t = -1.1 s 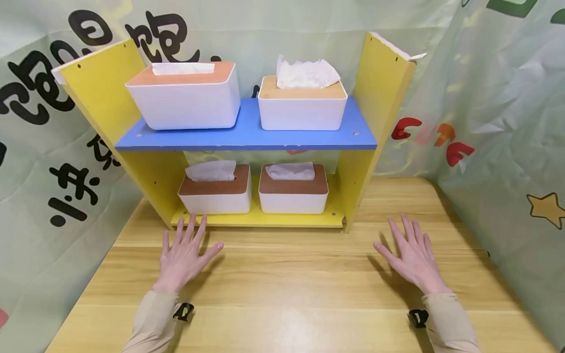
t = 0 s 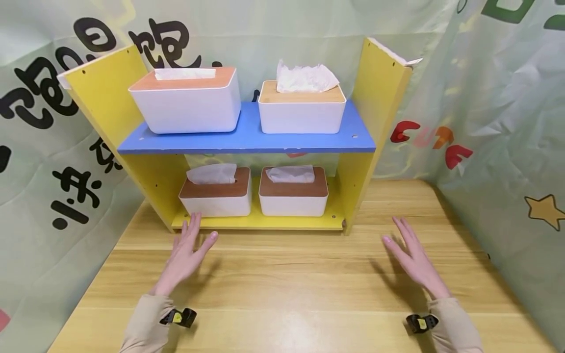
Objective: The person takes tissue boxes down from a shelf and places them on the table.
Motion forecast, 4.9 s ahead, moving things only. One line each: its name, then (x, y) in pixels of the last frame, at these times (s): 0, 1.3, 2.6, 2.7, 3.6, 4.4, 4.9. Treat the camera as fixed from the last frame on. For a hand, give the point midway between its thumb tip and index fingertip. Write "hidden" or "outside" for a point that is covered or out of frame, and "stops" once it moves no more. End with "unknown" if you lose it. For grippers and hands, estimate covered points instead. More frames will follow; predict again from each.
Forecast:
left hand: (209, 223) (161, 201) (118, 141) (120, 139) (125, 134) stops
right hand: (397, 227) (394, 222) (383, 205) (382, 203) (368, 175) (358, 122) (350, 97)

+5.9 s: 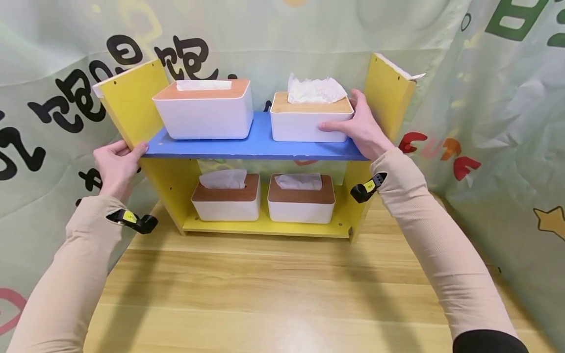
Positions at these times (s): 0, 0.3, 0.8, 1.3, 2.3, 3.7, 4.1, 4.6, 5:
white tissue box with light wooden lid: (312, 116) (312, 116) (312, 117) (311, 116) (311, 116) (299, 118) (297, 119) stops
right hand: (342, 104) (339, 103) (332, 106) (331, 105) (331, 104) (324, 112) (321, 112) stops

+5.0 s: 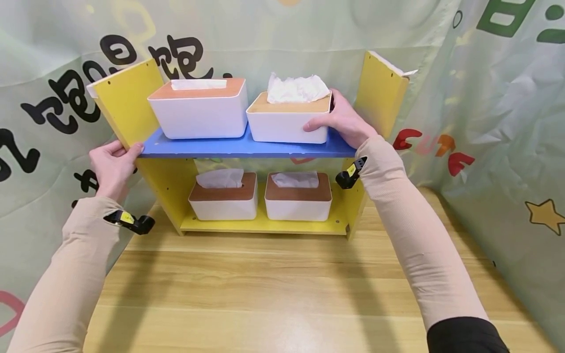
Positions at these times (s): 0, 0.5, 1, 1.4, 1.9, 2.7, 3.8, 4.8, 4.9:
white tissue box with light wooden lid: (289, 117) (291, 115) (294, 113) (296, 114) (298, 112) (305, 113) (323, 131) (341, 172) (343, 174)
right hand: (314, 108) (317, 105) (316, 102) (321, 102) (325, 100) (334, 98) (355, 118) (376, 160) (377, 163)

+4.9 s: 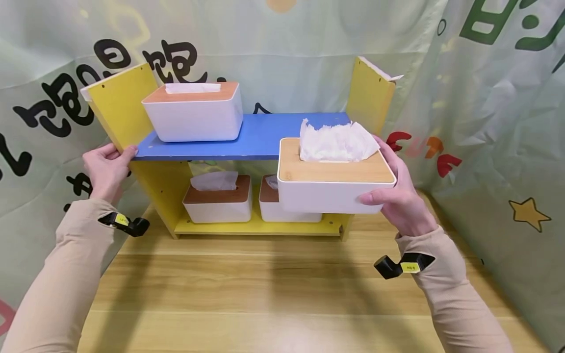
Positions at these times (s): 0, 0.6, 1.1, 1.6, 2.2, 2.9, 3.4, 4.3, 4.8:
white tissue box with light wooden lid: (335, 175) (341, 202) (352, 218) (363, 233) (392, 241) (404, 236) (397, 229) (390, 221) (393, 221)
right hand: (366, 163) (373, 193) (383, 212) (392, 228) (421, 239) (433, 233) (424, 223) (415, 213) (419, 214)

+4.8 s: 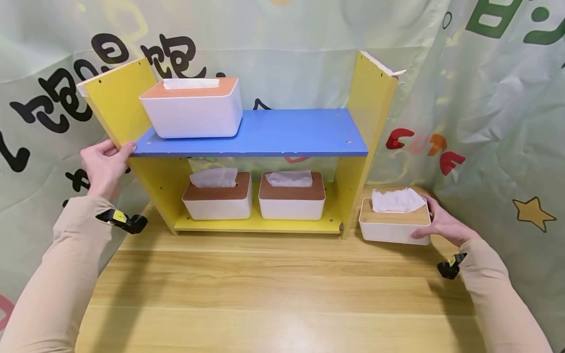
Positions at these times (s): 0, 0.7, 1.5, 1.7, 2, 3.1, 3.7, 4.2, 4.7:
right hand: (421, 213) (423, 223) (417, 225) (415, 221) stops

